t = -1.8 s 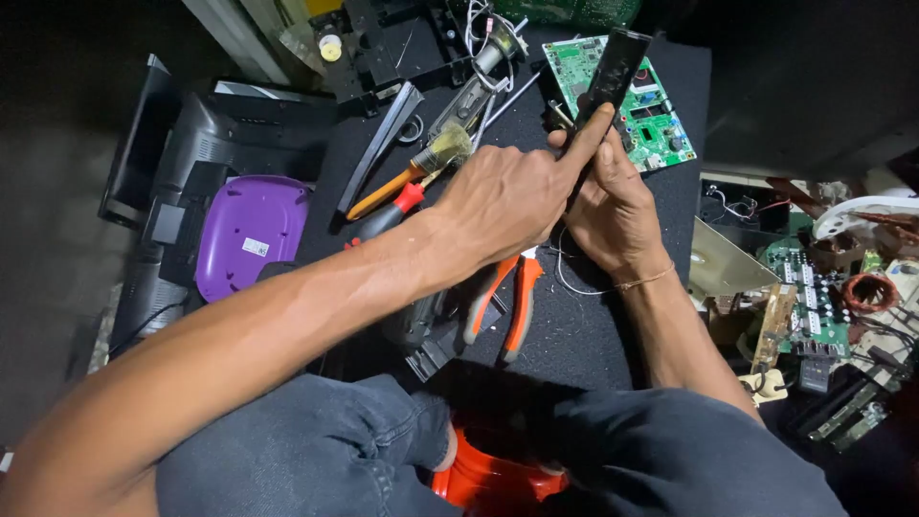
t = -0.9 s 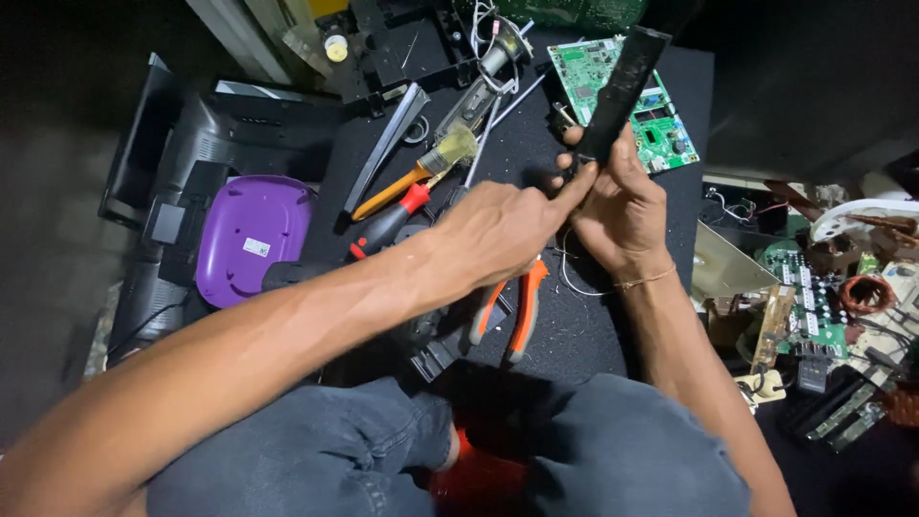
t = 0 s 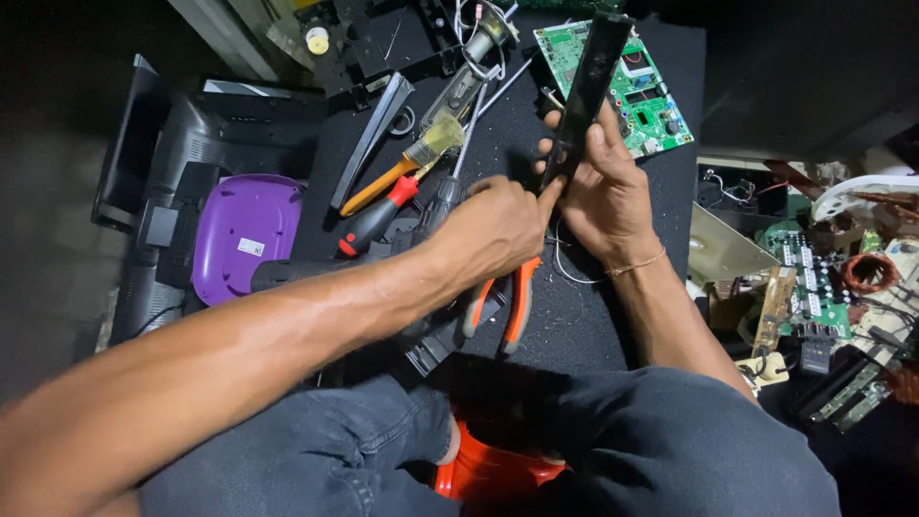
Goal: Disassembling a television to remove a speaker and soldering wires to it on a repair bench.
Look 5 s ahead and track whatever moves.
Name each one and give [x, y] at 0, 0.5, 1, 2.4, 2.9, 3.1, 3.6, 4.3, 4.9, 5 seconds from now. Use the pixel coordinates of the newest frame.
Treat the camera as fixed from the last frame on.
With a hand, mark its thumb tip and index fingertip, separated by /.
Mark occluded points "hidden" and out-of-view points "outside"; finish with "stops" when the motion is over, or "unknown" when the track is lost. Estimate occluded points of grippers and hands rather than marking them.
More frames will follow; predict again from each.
long black plastic strip: [582, 103] [595, 100] [598, 111] [599, 100] [582, 108] [579, 110] [569, 118] [569, 115] [564, 116] [565, 122]
left hand: [534, 215]/[561, 182] [535, 186]/[572, 138] [556, 230]/[575, 128] [556, 158]/[561, 160] [542, 146]/[585, 58] [560, 160]/[578, 48] [579, 187]/[560, 50] [587, 176]/[557, 67] [562, 136]/[559, 74] [541, 128]/[536, 80]
right hand: [588, 131]/[579, 88] [596, 133]/[591, 91] [597, 139]/[613, 87] [597, 138]/[598, 88] [569, 153]/[578, 90] [567, 154]/[573, 86] [553, 172]/[572, 85] [560, 173]/[567, 95] [565, 154]/[566, 90] [572, 147]/[560, 98]

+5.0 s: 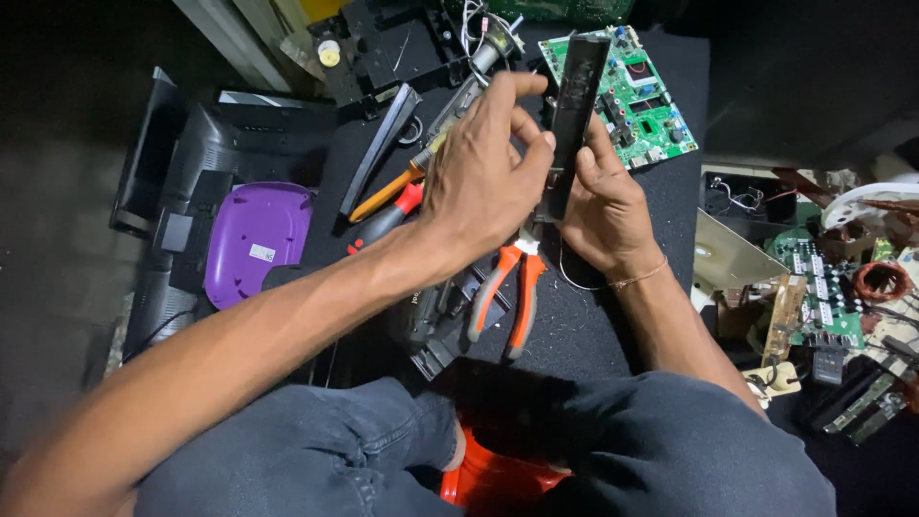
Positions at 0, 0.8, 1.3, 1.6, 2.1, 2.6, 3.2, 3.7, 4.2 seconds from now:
long black plastic strip: [569, 128] [584, 154] [576, 160] [576, 161] [564, 143] [554, 153] [583, 135] [604, 135] [595, 140]
left hand: [545, 133]/[540, 87] [573, 135]/[566, 142] [568, 141]/[559, 143] [567, 143]/[544, 96] [568, 145]/[545, 127] [541, 135]/[536, 135] [497, 103]/[487, 128] [358, 48]/[351, 50] [297, 42]/[310, 79]
right hand: [576, 152]/[565, 104] [572, 157]/[533, 139] [562, 162]/[526, 122] [564, 168]/[519, 128] [574, 145]/[568, 166] [552, 164]/[550, 147] [572, 144]/[582, 137] [573, 137]/[583, 128] [562, 144]/[600, 110]

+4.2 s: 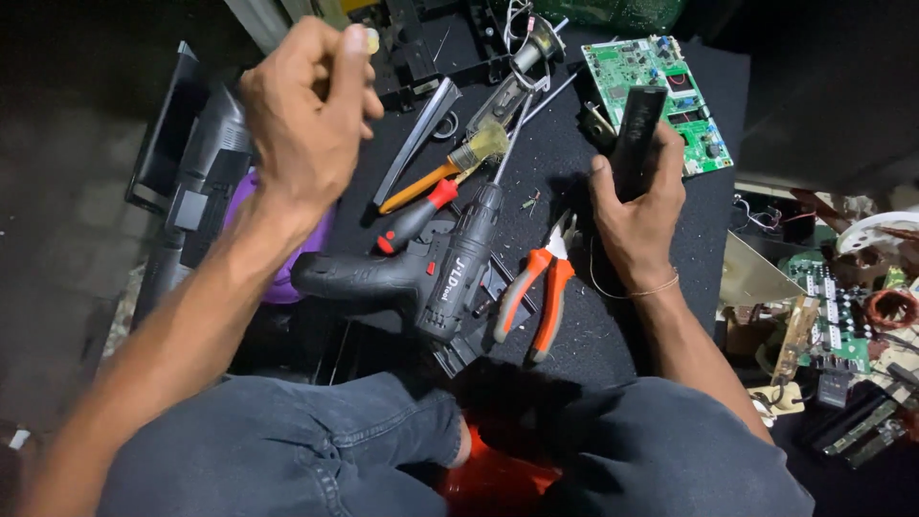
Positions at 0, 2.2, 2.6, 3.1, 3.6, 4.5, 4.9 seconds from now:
long black plastic strip: [632, 155] hidden outside [752, 371] [636, 315] [620, 305] [627, 306]
left hand: [354, 38]/[360, 76] [325, 368]/[317, 362] [501, 264]/[483, 254] [447, 212]/[439, 203] [439, 229]/[423, 225] [493, 268]/[447, 226] [492, 266]/[450, 236]

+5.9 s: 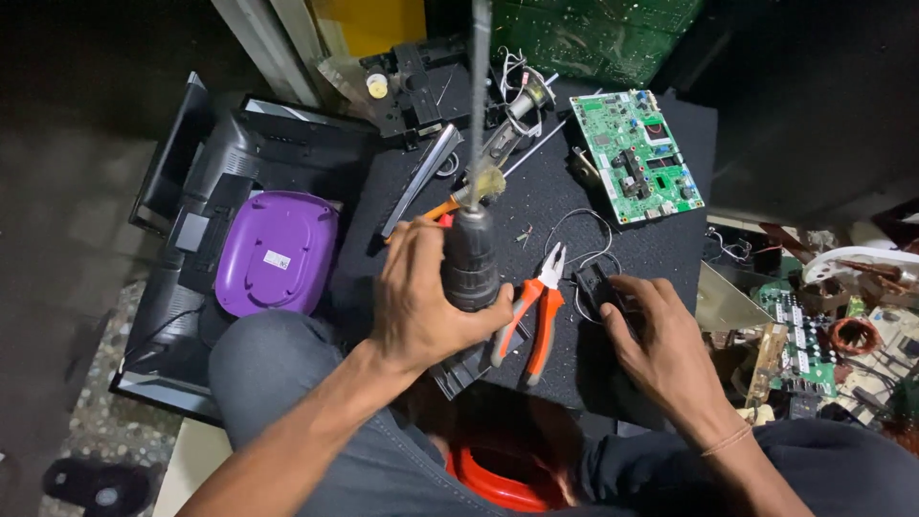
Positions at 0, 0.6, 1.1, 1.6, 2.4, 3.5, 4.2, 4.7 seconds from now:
black cordless drill: [468, 273] [368, 278] [318, 307] [251, 313] [317, 366] [444, 276] [406, 320] [422, 269]
left hand: [496, 284]/[452, 243] [378, 266]/[295, 204] [276, 284]/[289, 230] [156, 235]/[238, 215] [231, 283]/[315, 266] [409, 215]/[412, 222] [356, 274]/[390, 172] [427, 245]/[423, 210]
right hand: [604, 304]/[611, 281] [593, 309]/[600, 280] [592, 314]/[599, 282] [590, 314]/[598, 281] [464, 419]/[450, 346] [547, 309]/[557, 246] [518, 348]/[517, 286] [537, 297]/[558, 226]

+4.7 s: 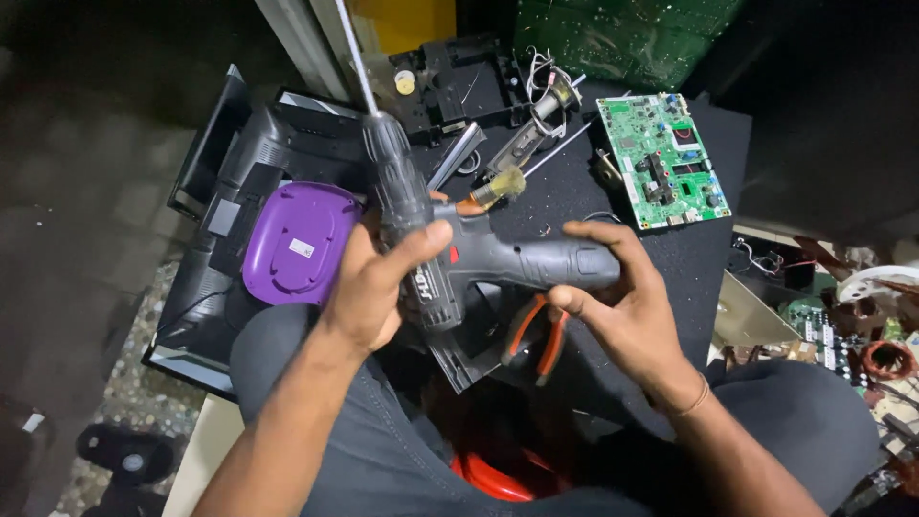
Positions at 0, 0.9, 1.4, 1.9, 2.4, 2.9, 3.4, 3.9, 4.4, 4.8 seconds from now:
black cordless drill: [442, 256] [521, 58] [544, 68] [557, 104] [557, 114] [543, 126] stops
black plastic disc tray: [467, 327] [467, 327] [467, 327] [467, 327] [467, 327] [467, 327] [467, 327] [470, 307] [518, 266] [542, 245]
red and black screwdriver: [464, 223] [464, 223] [464, 223] [464, 223] [464, 223] [464, 223] [459, 223] [460, 223] [446, 220] [452, 241]
left hand: [449, 230]/[446, 198] [505, 20]/[468, 42] [518, 30]/[513, 50] [536, 71]/[516, 103] [543, 96]/[500, 97] [482, 240]/[466, 212] [428, 281]/[423, 246] [424, 271]/[427, 254] [439, 230]/[426, 250] [444, 262]/[430, 253]
right hand: [553, 289]/[579, 222] [580, 241]/[590, 212] [573, 249]/[584, 218] [568, 262]/[575, 230] [569, 264]/[575, 238] [555, 285]/[552, 260] [493, 342]/[490, 295] [461, 389]/[451, 333] [551, 306]/[530, 273] [620, 251]/[587, 235]

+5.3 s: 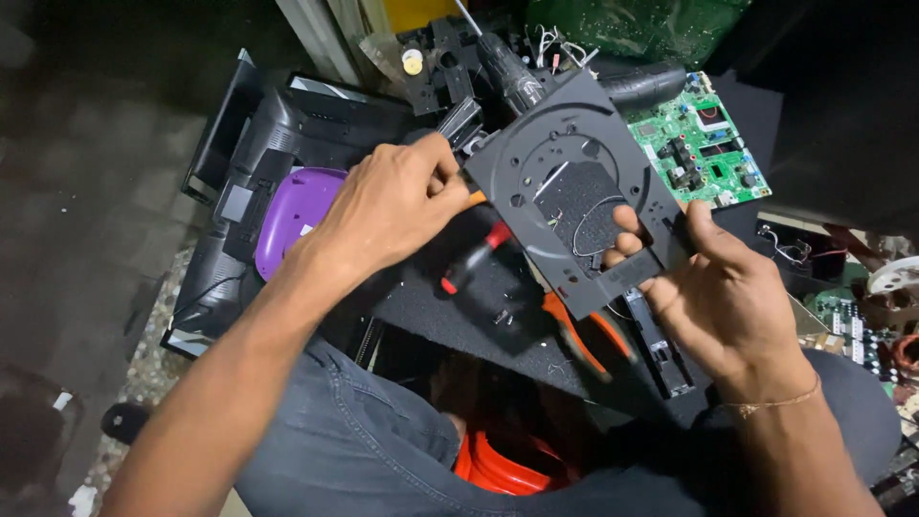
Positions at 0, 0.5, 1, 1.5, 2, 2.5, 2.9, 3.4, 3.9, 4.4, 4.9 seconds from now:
black plastic disc tray: [574, 194] [587, 152] [596, 185] [628, 202] [646, 175] [645, 179] [644, 184] [627, 151] [469, 42] [620, 214] [615, 219]
left hand: [457, 181]/[445, 195] [467, 98]/[481, 154] [549, 143]/[556, 167] [581, 219]/[577, 166] [548, 230]/[553, 203] [550, 226]/[539, 200] [560, 234]/[548, 216] [532, 189]/[534, 179] [414, 76]/[405, 62] [569, 255]/[571, 206] [444, 188]/[422, 155]
right hand: [692, 206]/[690, 220] [709, 211]/[662, 182] [690, 213]/[669, 186] [749, 208]/[734, 163] [721, 207]/[746, 145] [717, 198]/[714, 167] [722, 189]/[716, 218] [701, 190]/[668, 188] [654, 205]/[630, 199] [645, 229]/[635, 207] [639, 229]/[631, 217]

